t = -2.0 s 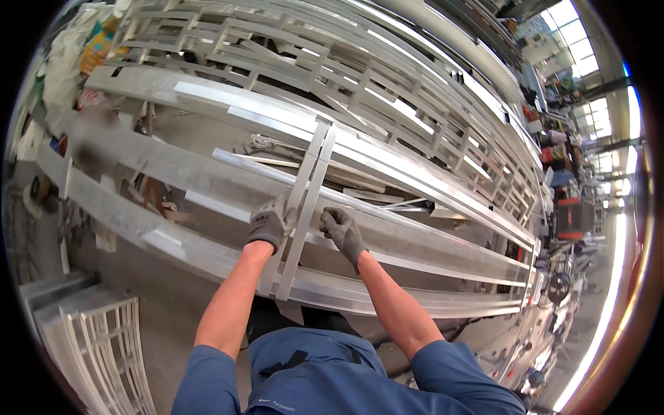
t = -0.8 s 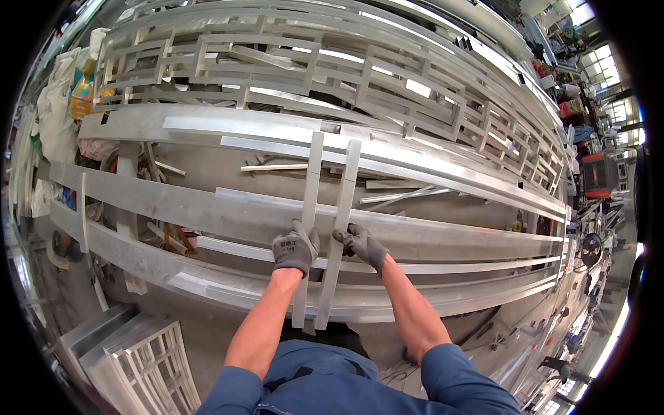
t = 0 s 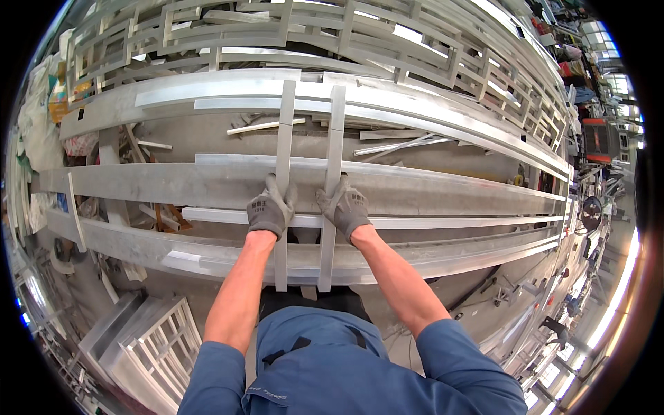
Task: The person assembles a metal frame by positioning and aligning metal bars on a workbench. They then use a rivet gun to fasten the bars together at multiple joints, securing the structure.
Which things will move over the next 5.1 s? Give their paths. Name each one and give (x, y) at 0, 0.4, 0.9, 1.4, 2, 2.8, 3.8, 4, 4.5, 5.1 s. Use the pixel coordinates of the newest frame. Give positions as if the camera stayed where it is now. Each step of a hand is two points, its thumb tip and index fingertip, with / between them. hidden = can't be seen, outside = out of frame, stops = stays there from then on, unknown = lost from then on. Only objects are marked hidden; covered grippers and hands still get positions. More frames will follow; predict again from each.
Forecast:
short aluminum crossbar: (283, 182) (280, 185) (267, 199) (246, 162) (177, 137) (197, 190) (204, 190) stops
short aluminum crossbar: (333, 185) (346, 187) (254, 197) (254, 197) (254, 197) (254, 197) (254, 197) (254, 197) (254, 197) (262, 196)
long aluminum rail with mitered end: (441, 270) (441, 270) (441, 270) (441, 270) (441, 270) (441, 270) (441, 270) (441, 270) (399, 266) (391, 278)
left hand: (292, 187)/(272, 181) (288, 194)/(269, 185) (271, 205)/(258, 192) (257, 199)/(230, 194) (187, 208)/(170, 205) (211, 197)/(196, 192) (214, 254)/(187, 236) (231, 271)/(199, 247) (202, 270)/(166, 255) (187, 273)/(175, 265)
right hand: (319, 192)/(339, 182) (333, 197)/(350, 185) (448, 220)/(451, 222) (454, 210)/(443, 207) (402, 214)/(391, 217) (422, 214)/(415, 214) (415, 245)/(416, 237) (357, 274)/(357, 262) (300, 277)/(302, 252) (262, 248)/(283, 239)

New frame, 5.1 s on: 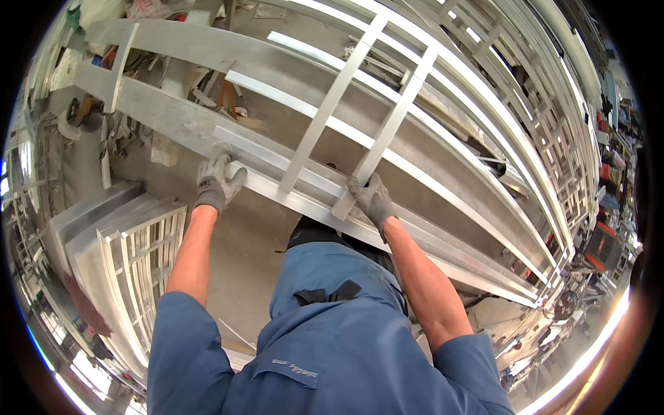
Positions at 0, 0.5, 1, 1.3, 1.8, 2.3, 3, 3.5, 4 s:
short aluminum crossbar: (552, 278) (552, 278) (552, 278) (552, 278) (552, 278) (552, 278) (541, 267) stops
long aluminum rail with mitered end: (431, 259) (465, 248) (465, 248) (465, 248) (465, 248) (465, 248) (530, 305) stops
left hand: (242, 172)/(228, 158) (252, 156)/(241, 135) (421, 213)/(428, 193) (461, 283)/(471, 265) (505, 302)/(509, 289) (534, 298)/(531, 289) (540, 269)/(536, 258) (542, 269)/(540, 263) (543, 269)/(540, 262)
right hand: (351, 178)/(364, 180) (420, 192)/(424, 193) (426, 309)/(426, 303) (442, 334)/(439, 329) (450, 340)/(447, 338) (496, 333)/(492, 331) (528, 306)/(528, 300) stops

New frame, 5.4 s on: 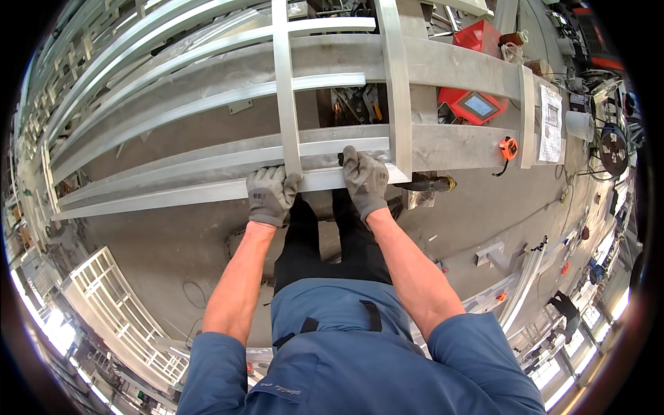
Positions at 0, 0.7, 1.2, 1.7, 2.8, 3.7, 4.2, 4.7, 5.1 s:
left hand: (295, 176)/(285, 174) (315, 171)/(294, 176) (311, 170)/(295, 175) (308, 171)/(297, 180) (314, 174)/(297, 184) (318, 177)/(295, 178) (317, 181)/(290, 178) (298, 185)/(287, 183) (297, 169)/(290, 171)
right hand: (351, 153)/(350, 160) (351, 161)/(351, 167) (341, 154)/(340, 154) (272, 57)/(296, 60) (275, 65)/(294, 61) (348, 162)/(348, 159) (332, 166)/(332, 168) (333, 171)/(327, 167) (330, 159)/(331, 166)

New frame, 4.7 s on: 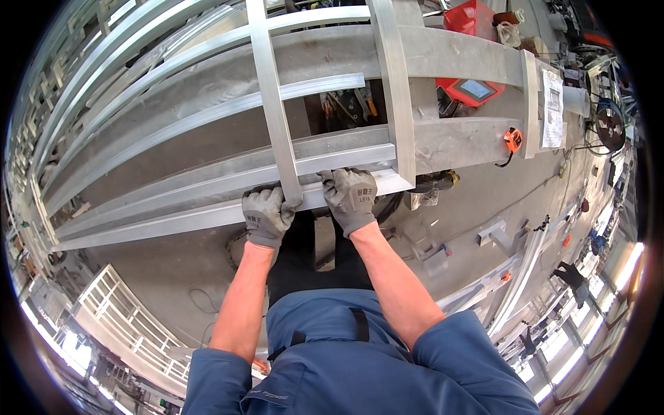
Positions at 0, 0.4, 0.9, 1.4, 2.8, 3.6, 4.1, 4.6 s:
short aluminum crossbar: (271, 99) (272, 92) (268, 77) (261, 71) (264, 72) (264, 72) (264, 72) (272, 72)
long aluminum rail with mitered end: (176, 223) (175, 221) (171, 224) (167, 225) (145, 226) stops
silver welding gun with black hose: (434, 182) (434, 182) (434, 182) (434, 182) (423, 318) (466, 386) (415, 262) (420, 233)
left hand: (293, 200)/(282, 199) (290, 185)/(283, 187) (291, 178)/(282, 176) (282, 181)/(273, 179) (377, 308)/(409, 282) unknown
right hand: (329, 181)/(323, 177) (325, 169)/(327, 176) (326, 167)/(328, 168) (447, 201)/(436, 203) (465, 351)/(467, 335) unknown

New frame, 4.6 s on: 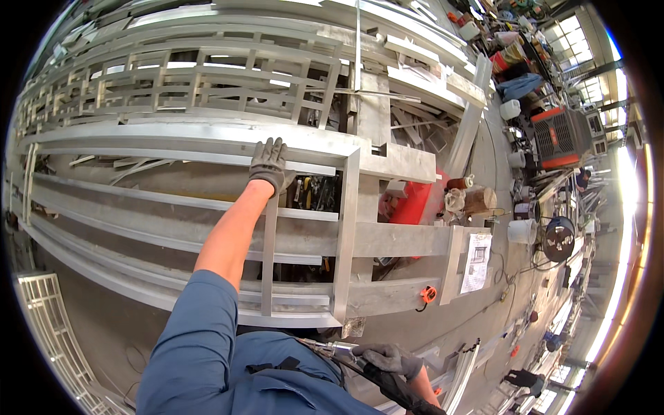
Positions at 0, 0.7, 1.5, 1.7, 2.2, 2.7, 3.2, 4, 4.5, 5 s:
short aluminum crossbar: (270, 233) (270, 228) (270, 228) (270, 228) (272, 218) (274, 217) (273, 224) (267, 237) (268, 235) (269, 232)
silver welding gun with black hose: (340, 352) (328, 370) (334, 339) (336, 332) (305, 295) stops
left hand: (293, 173)/(283, 144) (313, 134)/(303, 106) (213, 225)/(213, 219) (239, 280)/(237, 275) (280, 290)/(258, 274) (278, 289)/(260, 276) (274, 289)/(259, 282) (285, 163)/(270, 164) (285, 163)/(272, 163) (280, 168)/(265, 155)
right hand: (366, 355)/(354, 350) (351, 372)/(344, 371) (368, 345)/(358, 340) (357, 326)/(347, 324) (311, 262)/(301, 259) (266, 180)/(282, 184) (270, 186)/(283, 194) (295, 163)/(293, 141) (294, 159)/(296, 142) (296, 154)/(297, 130)

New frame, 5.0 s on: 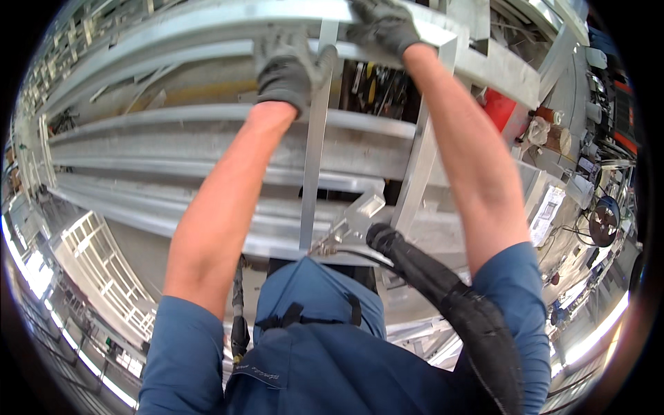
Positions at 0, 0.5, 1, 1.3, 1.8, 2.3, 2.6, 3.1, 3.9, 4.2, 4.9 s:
short aluminum crossbar: (315, 135) (315, 150) (309, 146) (307, 157) (311, 151) (315, 160) (321, 158) (323, 158) (319, 157) stops
silver welding gun with black hose: (358, 216) (382, 251) (434, 270) (450, 272) (357, 280) stops
left hand: (329, 51)/(305, 33) (288, 245)/(285, 240) (305, 232)/(295, 225) (305, 233)/(295, 224) (293, 233)/(294, 224) (292, 241)/(290, 229) (307, 252)/(301, 236) (311, 247)/(305, 237) (304, 237)/(303, 233) stops
right hand: (354, 32)/outside (421, 263)/(397, 253) (443, 298)/(440, 281) (460, 297)/(465, 289) (389, 291)/(378, 280) (329, 240)/(329, 222) (326, 232)/(328, 213) (323, 231)/(327, 215) (324, 229)/(324, 216) (321, 230)/(321, 215) (373, 229)/(362, 215)

